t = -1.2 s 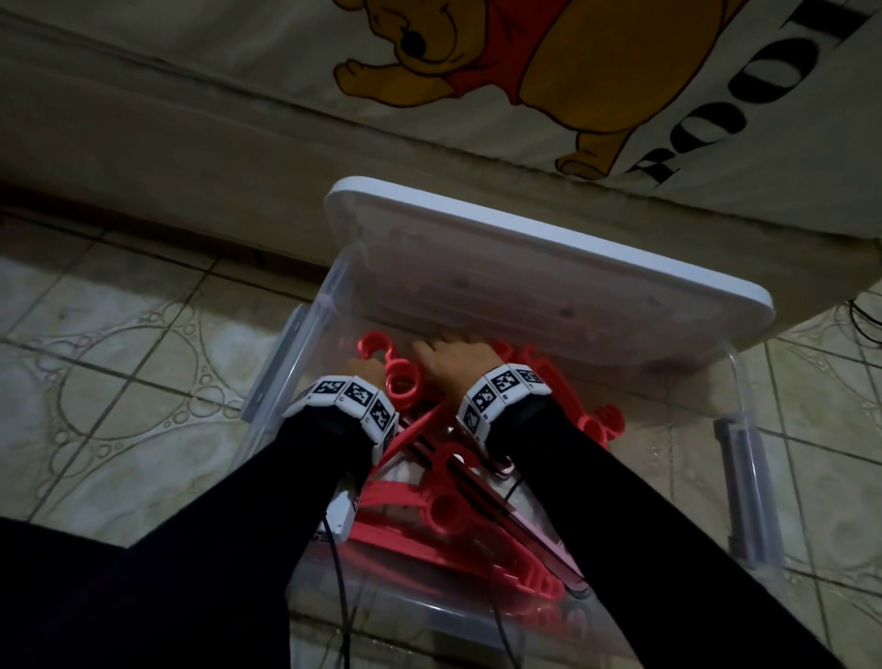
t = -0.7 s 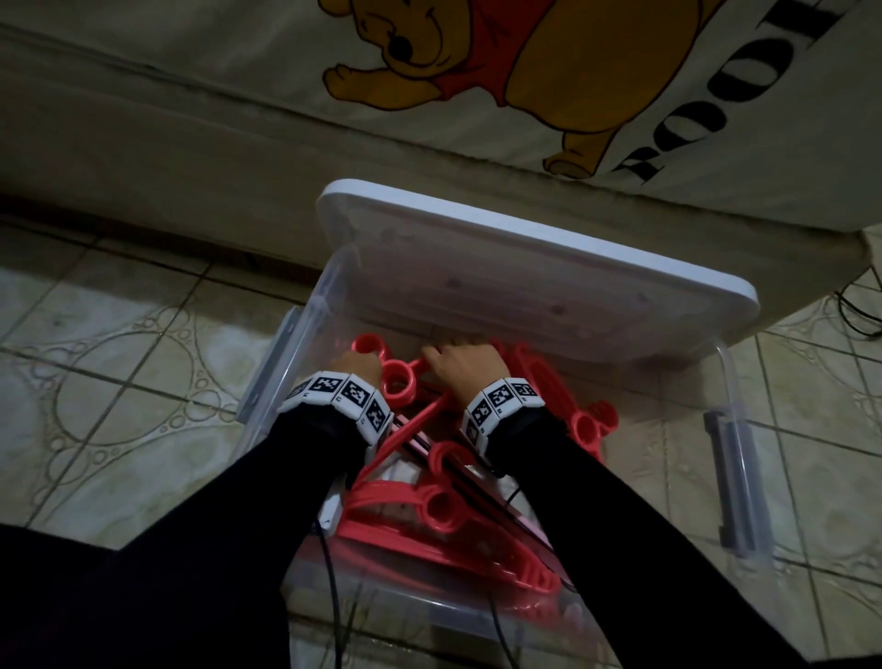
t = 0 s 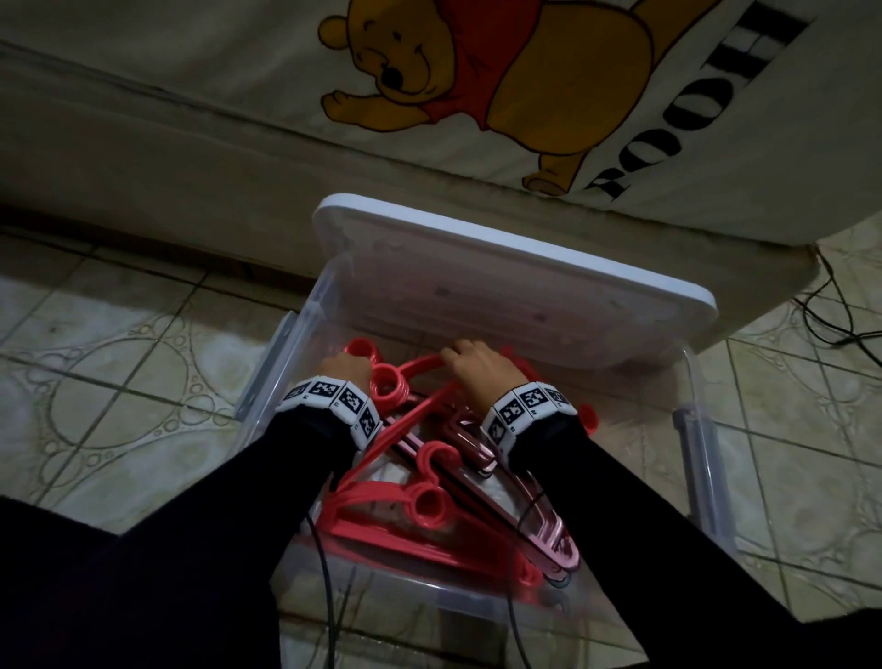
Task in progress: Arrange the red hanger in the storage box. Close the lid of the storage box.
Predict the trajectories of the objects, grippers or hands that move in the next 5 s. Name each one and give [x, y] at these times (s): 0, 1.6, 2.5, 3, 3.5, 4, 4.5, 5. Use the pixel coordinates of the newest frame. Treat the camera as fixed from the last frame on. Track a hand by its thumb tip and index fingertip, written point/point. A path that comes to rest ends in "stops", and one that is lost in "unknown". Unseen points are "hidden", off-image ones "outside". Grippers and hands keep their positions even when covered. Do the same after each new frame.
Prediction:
red plastic hanger bunch: [394, 414] [373, 425] [373, 425] hidden hidden hidden hidden hidden
white storage box lid: [510, 287] [517, 287] [509, 419] [496, 452] [491, 429] [496, 438] [493, 431] [503, 433]
left hand: [364, 384]/[356, 386] [356, 169]/[333, 198] [284, 381]/[239, 398] [271, 430]/[238, 428] [306, 363]/[265, 376] [310, 376]/[271, 367] [402, 392]/[373, 322] [429, 272]/[401, 240]
right hand: [460, 377]/[442, 354] [700, 268]/[696, 309] [708, 456]/[762, 455] [680, 499]/[721, 506] [664, 452]/[707, 459] [676, 460]/[720, 467] [563, 435]/[608, 401] [628, 370]/[643, 351]

